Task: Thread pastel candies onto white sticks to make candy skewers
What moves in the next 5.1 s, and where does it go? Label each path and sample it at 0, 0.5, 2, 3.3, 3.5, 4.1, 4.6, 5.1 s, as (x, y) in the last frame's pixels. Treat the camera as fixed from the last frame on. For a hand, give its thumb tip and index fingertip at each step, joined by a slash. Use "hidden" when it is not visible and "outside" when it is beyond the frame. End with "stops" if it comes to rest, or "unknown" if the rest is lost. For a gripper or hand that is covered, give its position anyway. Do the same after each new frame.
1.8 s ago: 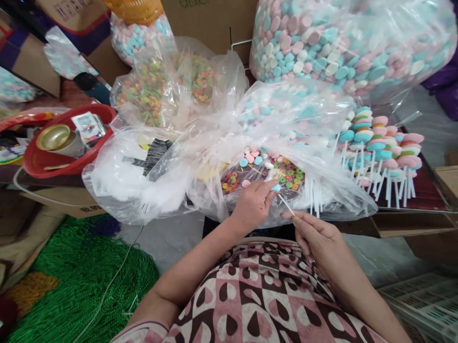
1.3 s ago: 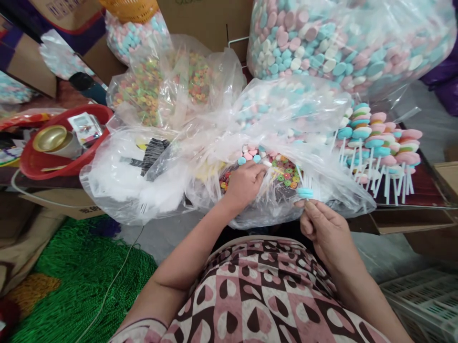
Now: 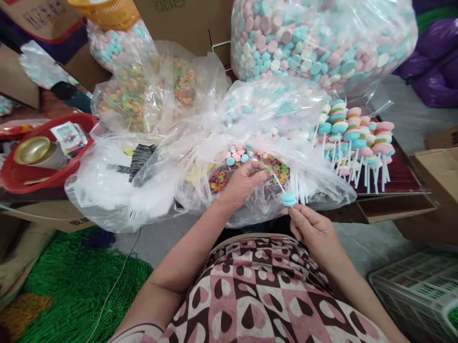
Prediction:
white skewer stick: (283, 191) (281, 193) (284, 187) (287, 180) (286, 180) (275, 196) stops
blue macaron candy: (288, 199) (285, 199) (286, 195) (289, 182) (286, 183) (281, 203) (282, 205) (281, 201)
green ring candy: (270, 171) (274, 179) (283, 187) (285, 173) (283, 173) (274, 194) (275, 196) (291, 195)
blue and white macaron candy: hidden hidden (255, 164) (274, 193) (272, 194) (262, 177) (265, 181) (276, 192)
left hand: (269, 172)/(267, 171) (277, 183)/(276, 179) (253, 167)/(255, 165) (280, 197)/(276, 189) (276, 192)/(271, 192) (264, 176)/(261, 173) (264, 185)/(268, 179) (272, 195)/(281, 186)
right hand: (289, 207)/(281, 213) (285, 206)/(280, 214) (284, 202)/(279, 208) (279, 191)/(280, 197) (282, 192)/(279, 199) (281, 214)/(272, 219) (282, 215)/(275, 219) (277, 206)/(280, 218)

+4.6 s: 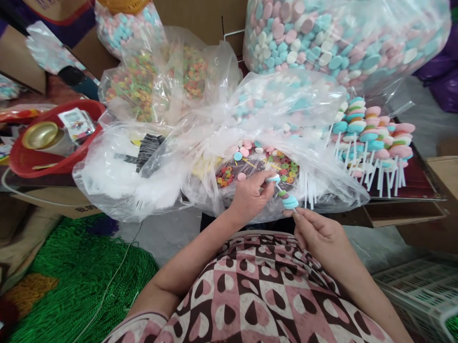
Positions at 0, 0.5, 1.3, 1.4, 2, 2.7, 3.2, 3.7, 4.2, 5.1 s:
white skewer stick: (285, 194) (287, 192) (332, 193) (329, 192) (303, 194) (303, 194) (328, 191) (312, 192) (297, 194) (296, 194)
blue macaron candy: (291, 203) (289, 199) (331, 201) (329, 199) (306, 201) (305, 200) (327, 199) (313, 200) (301, 202) (300, 201)
green ring candy: (283, 193) (300, 193) (332, 194) (329, 193) (304, 195) (303, 194) (328, 192) (312, 193) (298, 195) (297, 195)
blue and white macaron candy: (274, 178) (286, 190) (332, 185) (329, 183) (300, 187) (301, 187) (329, 183) (311, 184) (295, 187) (294, 187)
green ring candy: hidden hidden hidden hidden (289, 169) (298, 180) (330, 175) (310, 176) (293, 180) (292, 181)
left hand: (273, 183)/(278, 176) (282, 192)/(292, 184) (285, 177)/(285, 174) (288, 179)/(287, 177) (286, 168)/(290, 167) (297, 182)/(303, 179) (291, 179)/(289, 179) (294, 170)/(290, 172) (292, 169)/(288, 173) (288, 172)/(288, 177)
right hand: (291, 213)/(282, 217) (285, 204)/(287, 217) (326, 205)/(315, 208) (324, 204)/(314, 208) (302, 207)/(295, 212) (302, 207)/(295, 211) (321, 205)/(312, 205) (309, 206)/(302, 212) (298, 208)/(291, 213) (298, 208)/(290, 213)

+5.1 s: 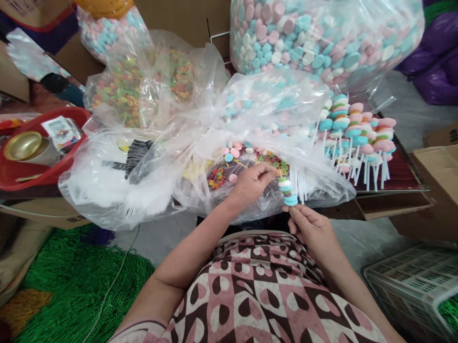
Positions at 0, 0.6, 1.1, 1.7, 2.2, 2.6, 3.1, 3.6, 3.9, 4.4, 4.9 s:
white skewer stick: (287, 193) (289, 192) (290, 193) (292, 193) (289, 195) (280, 198) (270, 187) (268, 189) (270, 190) (264, 186) (270, 183)
blue macaron candy: (291, 200) (293, 199) (293, 200) (296, 202) (294, 203) (284, 205) (276, 195) (275, 198) (277, 199) (267, 196) (269, 190)
green ring candy: (288, 194) (290, 194) hidden hidden hidden hidden (271, 190) (270, 191) (272, 192) hidden hidden
blue and white macaron candy: (285, 186) (287, 188) (289, 189) (291, 189) (288, 190) (278, 193) (267, 182) (265, 184) (267, 186) (261, 183) (267, 178)
green ring candy: (283, 180) (284, 182) hidden hidden hidden hidden (264, 177) (263, 179) (265, 181) hidden hidden
orange ring candy: (278, 172) (282, 176) (284, 181) (288, 181) (284, 183) (273, 187) (262, 174) (260, 176) (262, 178) (259, 175) hidden
pink macaron candy: hidden hidden hidden hidden hidden (230, 160) (251, 163) (252, 167) (256, 171) (256, 168) (264, 168)
left hand: (277, 172)/(278, 176) (287, 172)/(284, 177) (281, 175)/(284, 180) (236, 180)/(235, 181) (229, 154)/(229, 153) (232, 161)/(234, 157) (250, 161)/(250, 158) (255, 166)/(253, 161) (261, 172)/(258, 167) (256, 170)/(259, 164) (259, 170)/(264, 163)
right hand: (289, 207)/(282, 212) (291, 206)/(291, 211) (292, 204)/(287, 210) (293, 205)/(288, 211) (291, 207)/(287, 214) (284, 209)/(285, 222) (279, 203)/(270, 205) (278, 205)/(270, 206) (278, 207)/(271, 209) (271, 202)/(261, 210) (272, 193)/(259, 202)

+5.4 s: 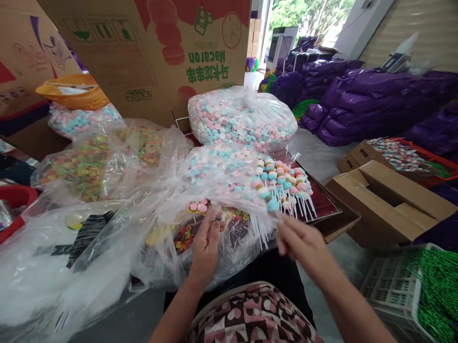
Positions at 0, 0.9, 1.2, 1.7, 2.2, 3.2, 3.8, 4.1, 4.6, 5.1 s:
white skewer stick: (269, 199) (260, 178) stops
blue macaron candy: (273, 205) (264, 178) stops
white skewer stick: hidden hidden hidden hidden (253, 219) (237, 213) (246, 222) (239, 217) (235, 223) (232, 234)
blue macaron candy: hidden hidden hidden hidden hidden (216, 221) (215, 227) (231, 234) (222, 234) (221, 233)
left hand: (218, 224)/(215, 208) (230, 234)/(236, 228) (229, 233)/(236, 228) (230, 232)/(237, 226) (209, 198)/(213, 192) (218, 222)/(220, 219) (218, 225)/(218, 222) (227, 230)/(233, 225) (225, 230)/(227, 227) (225, 231)/(225, 228)
right hand: (274, 222)/(263, 224) (254, 206)/(250, 195) (254, 211)/(254, 209) (252, 217)/(255, 216) (254, 212)/(249, 208) (241, 227)/(237, 221) (236, 228)/(239, 234) (232, 231)/(237, 237) (239, 239)/(234, 241) (236, 251)/(234, 255)

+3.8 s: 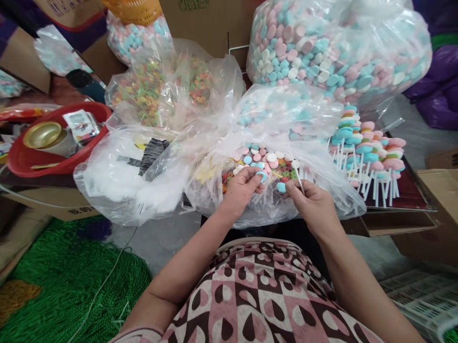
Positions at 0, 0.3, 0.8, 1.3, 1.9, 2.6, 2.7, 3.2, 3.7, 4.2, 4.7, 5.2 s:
white skewer stick: (299, 180) (296, 172) (290, 176) (281, 187) (304, 201) (299, 196) (300, 198) (298, 197) (290, 196) (303, 206) (372, 194) (282, 200)
blue macaron candy: (262, 175) (278, 187) (270, 183) (272, 182) (273, 180) (268, 182) (268, 183) (266, 181) (272, 189) (263, 186) (270, 184) (267, 182)
left hand: (268, 174)/(266, 172) (277, 181)/(283, 179) (277, 180)/(275, 179) (280, 180)/(276, 179) (274, 176)/(274, 176) (271, 177)/(272, 175) (272, 178)/(272, 176) (270, 179)/(269, 176) (272, 184)/(278, 175) (262, 177)/(267, 184) (271, 181)/(274, 178) (270, 180)/(272, 176)
right hand: (285, 183)/(284, 190) (284, 183)/(285, 191) (291, 193)/(281, 194) (283, 203)/(277, 206) (302, 193)/(292, 191) (297, 185)/(289, 184) (296, 184)/(290, 183) (294, 184)/(289, 184) (288, 196)/(280, 201) (317, 202)/(300, 203) (348, 186)/(338, 182) (288, 216)/(275, 205)

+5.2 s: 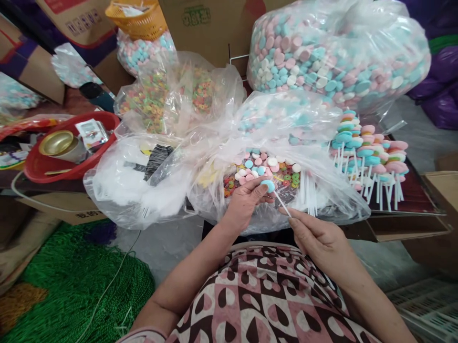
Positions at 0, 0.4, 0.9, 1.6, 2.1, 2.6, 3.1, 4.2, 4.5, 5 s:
white skewer stick: (283, 204) (283, 204) (285, 206) (306, 200) (321, 195) (315, 195) (293, 196) (293, 198) (296, 198) (294, 195)
blue macaron candy: (268, 186) (271, 186) (275, 191) (291, 207) (323, 201) (317, 201) (299, 208) stops
green ring candy: hidden hidden hidden hidden hidden hidden (286, 180) (288, 183) (297, 201) (300, 200)
left hand: (271, 184)/(272, 179) (273, 186)/(274, 179) (278, 195)/(279, 185) (289, 210)/(296, 201) (288, 179)/(290, 176) (290, 181)/(290, 179) (285, 183)/(285, 182) (288, 187)/(288, 186) (299, 202)/(301, 203) (304, 199)/(294, 198)
right hand: (289, 220)/(276, 209) (288, 218)/(275, 208) (289, 217)/(277, 210) (287, 214)/(290, 231) (320, 206)/(312, 212) (313, 207)/(305, 213) (299, 216)/(290, 221) stops

